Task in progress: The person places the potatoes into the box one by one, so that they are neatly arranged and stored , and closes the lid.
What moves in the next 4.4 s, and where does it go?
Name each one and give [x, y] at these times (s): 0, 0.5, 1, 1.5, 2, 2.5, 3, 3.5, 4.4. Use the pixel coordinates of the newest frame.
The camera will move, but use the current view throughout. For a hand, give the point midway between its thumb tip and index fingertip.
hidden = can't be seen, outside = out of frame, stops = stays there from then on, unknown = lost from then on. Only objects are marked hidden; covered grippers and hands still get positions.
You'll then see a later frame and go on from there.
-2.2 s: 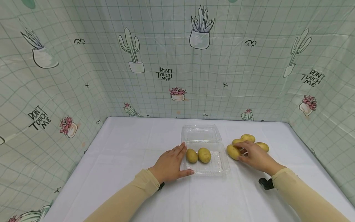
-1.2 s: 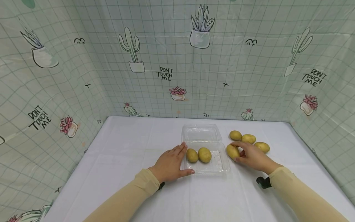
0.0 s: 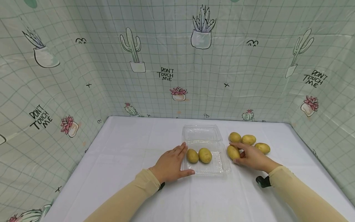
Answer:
yellow potato: [233, 153] [233, 153] [233, 153] [234, 153] [236, 151] [234, 147] [230, 146] [224, 146] [220, 149]
right hand: [232, 151] [231, 151] [231, 152] [232, 152] [234, 150] [233, 146] [229, 145] [223, 146] [218, 148]

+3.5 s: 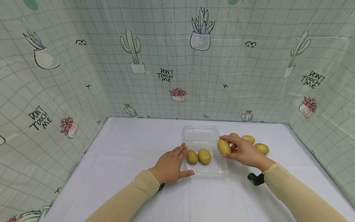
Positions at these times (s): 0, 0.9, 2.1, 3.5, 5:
yellow potato: [224, 147] [219, 150] [216, 155] stops
right hand: [222, 147] [217, 149] [215, 154] [216, 156] [221, 151]

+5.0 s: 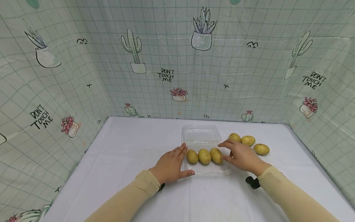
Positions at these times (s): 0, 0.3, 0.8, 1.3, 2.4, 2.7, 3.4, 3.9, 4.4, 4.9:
right hand: [221, 151] [225, 149] [238, 148] [251, 147] [261, 146] [260, 147] [259, 147] [258, 148] stops

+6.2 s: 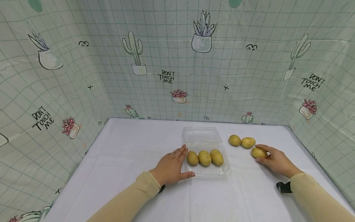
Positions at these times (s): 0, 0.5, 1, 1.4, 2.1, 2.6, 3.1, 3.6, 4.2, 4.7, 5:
yellow potato: [259, 153] [256, 152] [252, 151] [248, 148] [235, 148] [221, 152] [214, 157] [206, 161] [202, 164] stops
right hand: [255, 151] [253, 150] [249, 149] [245, 148] [232, 147] [219, 151] [211, 155] [204, 160] [199, 162] stops

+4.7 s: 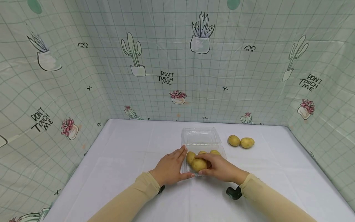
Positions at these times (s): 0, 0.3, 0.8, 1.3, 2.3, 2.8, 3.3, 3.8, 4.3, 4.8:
yellow potato: [199, 165] [199, 165] [198, 166] [196, 166] [192, 167] stops
right hand: [197, 164] [197, 164] [197, 165] [196, 165] [194, 165] [194, 164] [200, 160] [220, 150] [241, 146] [250, 145]

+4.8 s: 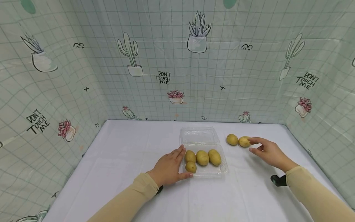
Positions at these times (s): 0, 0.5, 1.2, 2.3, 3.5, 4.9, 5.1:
yellow potato: [245, 142] [245, 142] [245, 141] [246, 142] [251, 146] [223, 150] [217, 154]
right hand: [248, 143] [249, 140] [245, 139] [244, 141] [248, 143] [220, 150] [214, 153]

